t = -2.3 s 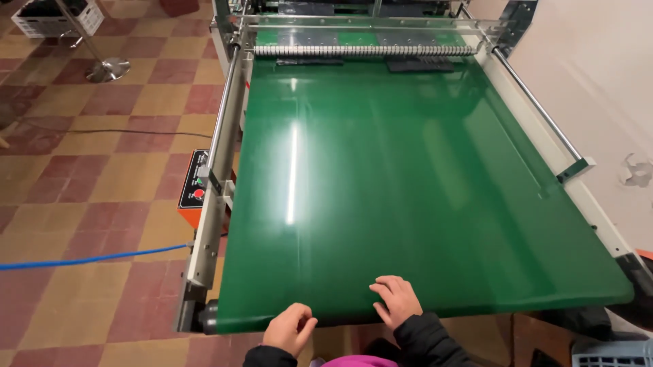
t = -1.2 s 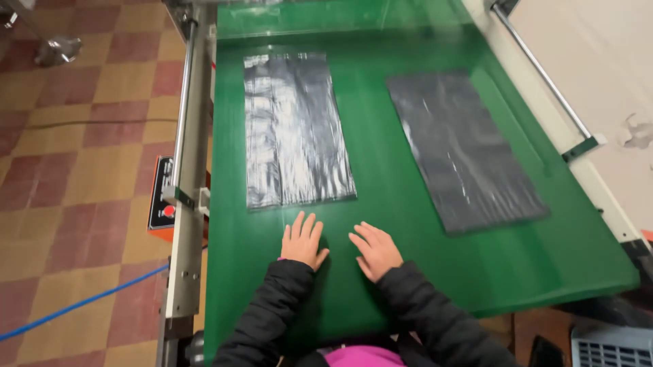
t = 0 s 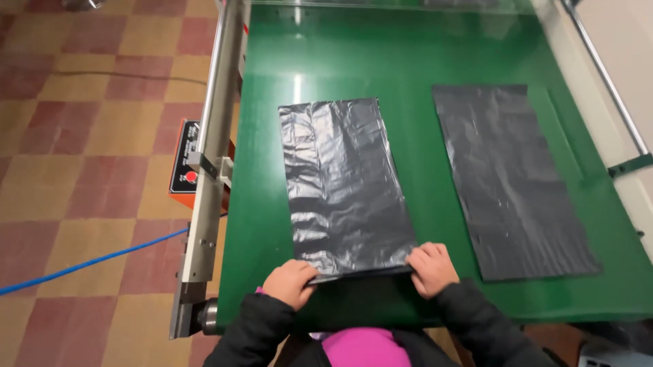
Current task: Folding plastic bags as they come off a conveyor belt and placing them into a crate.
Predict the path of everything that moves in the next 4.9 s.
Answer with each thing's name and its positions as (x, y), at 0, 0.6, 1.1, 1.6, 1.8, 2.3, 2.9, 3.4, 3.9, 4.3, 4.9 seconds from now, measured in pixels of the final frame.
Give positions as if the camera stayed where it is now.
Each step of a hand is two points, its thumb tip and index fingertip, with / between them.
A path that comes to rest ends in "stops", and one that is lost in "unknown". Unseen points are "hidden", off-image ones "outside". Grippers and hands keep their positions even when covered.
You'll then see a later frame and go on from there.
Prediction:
black plastic bag: (342, 189) (330, 147) (333, 129) (327, 165) (327, 182) (329, 200) (321, 217) (347, 235) (345, 223) stops
black plastic bag: (505, 178) (505, 178) (505, 178) (505, 178) (505, 178) (505, 178) (505, 178) (505, 178) (511, 183) (520, 187) (494, 204)
left hand: (311, 285)/(315, 272) (282, 132)/(276, 132) (322, 147)/(312, 148) (270, 174)/(283, 173) (273, 187)/(271, 175) (329, 215)/(327, 190) (298, 261)/(299, 253) (322, 219)/(313, 223) (449, 258)/(467, 239) (478, 265)/(488, 255) (463, 215)/(468, 208)
right hand: (415, 273)/(407, 260) (358, 120)/(359, 117) (357, 123)/(357, 117) (365, 202)/(359, 198) (360, 217)/(354, 212) (309, 204)/(314, 179) (307, 261)/(299, 236) (370, 240)/(361, 240) (476, 257)/(484, 253) (488, 267)/(489, 258) (567, 224)/(565, 219)

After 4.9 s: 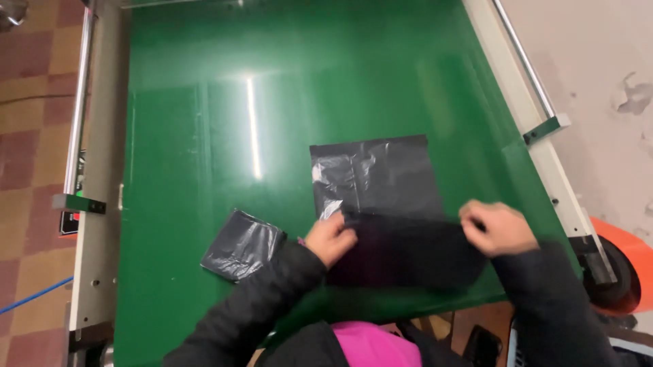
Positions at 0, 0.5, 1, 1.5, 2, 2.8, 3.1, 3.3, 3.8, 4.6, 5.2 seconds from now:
black plastic bag: (243, 248) (243, 248) (243, 248) (243, 248) (243, 248) (219, 237) (251, 249) (278, 300) outside outside hidden
black plastic bag: (388, 214) (377, 202) (372, 220) (380, 227) (406, 241) (233, 252) (259, 265) (274, 311) outside outside hidden
black plastic bag: hidden hidden hidden hidden hidden hidden hidden (120, 11) (120, 11) (120, 11) (178, 201)
left hand: (352, 233)/(359, 223) (323, 164)/(313, 158) (292, 199)/(326, 202) (344, 265)/(342, 259) (385, 212)/(375, 223) (219, 234)/(195, 222) (246, 245)/(232, 238) (279, 290)/(268, 277) (362, 338)/(365, 304) (276, 340)/(260, 301) (225, 302)/(207, 271)
right hand: (465, 225)/(464, 219) (394, 153)/(395, 142) (410, 237)/(405, 231) (383, 260)/(375, 239) (415, 268)/(413, 251) (244, 248)/(247, 233) (272, 263)/(287, 233) (304, 295)/(316, 246) outside (335, 353)/(340, 319) (266, 262)/(263, 263)

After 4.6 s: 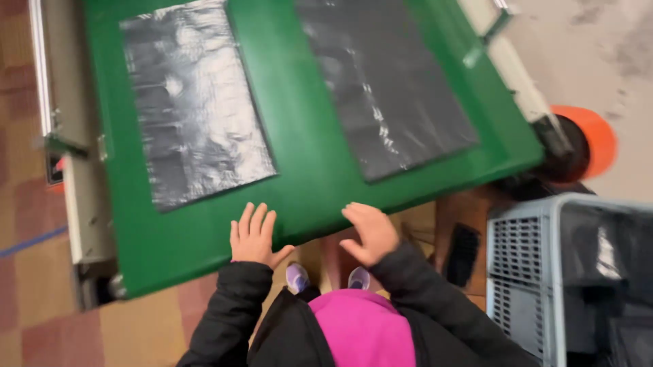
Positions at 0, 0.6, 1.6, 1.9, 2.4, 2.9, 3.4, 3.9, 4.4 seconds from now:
black plastic bag: (194, 102) (186, 120) (264, 124) (260, 118) (257, 128) (266, 137) (289, 165) (285, 137) (266, 134)
black plastic bag: (383, 82) (383, 82) (383, 82) (383, 82) (383, 82) (383, 82) (383, 82) (383, 82) (403, 84)
left hand: (290, 248)/(271, 212) (238, 223)/(217, 195) (200, 89)/(197, 91) (202, 87)/(188, 83) (182, 129)/(223, 122) (234, 178)/(234, 174) (258, 147)/(255, 152) (310, 141)/(307, 127) (390, 168)/(392, 158)
right hand: (345, 243)/(347, 211) (271, 186)/(269, 185) (276, 66)/(279, 61) (277, 66)/(279, 58) (298, 118)/(292, 114) (270, 161)/(255, 148) (307, 179)/(302, 176) (380, 191)/(388, 160) (430, 178)/(443, 143)

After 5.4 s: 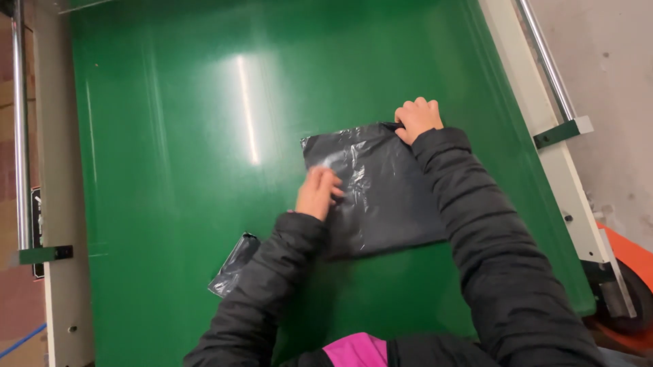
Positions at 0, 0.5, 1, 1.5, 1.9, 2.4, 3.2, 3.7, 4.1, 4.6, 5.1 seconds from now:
black plastic bag: (234, 267) (234, 267) (234, 267) (234, 267) (234, 267) (270, 252) (329, 311) (480, 349) outside outside outside
black plastic bag: (377, 192) (377, 211) (397, 230) (424, 235) (365, 254) (299, 246) (346, 284) (491, 327) outside outside outside
left hand: (326, 174)/(326, 173) (295, 199)/(313, 200) (373, 271)/(365, 265) (406, 222)/(388, 203) (330, 270)/(320, 255) (270, 241)/(248, 228) (105, 254)/(67, 247) (88, 258)/(57, 240) unknown
right hand: (399, 131)/(400, 123) (426, 230)/(419, 228) (369, 281)/(362, 264) (434, 262)/(429, 249) (378, 266)/(381, 244) (299, 256)/(309, 237) (356, 293)/(362, 275) (504, 364)/(516, 355) outside outside outside

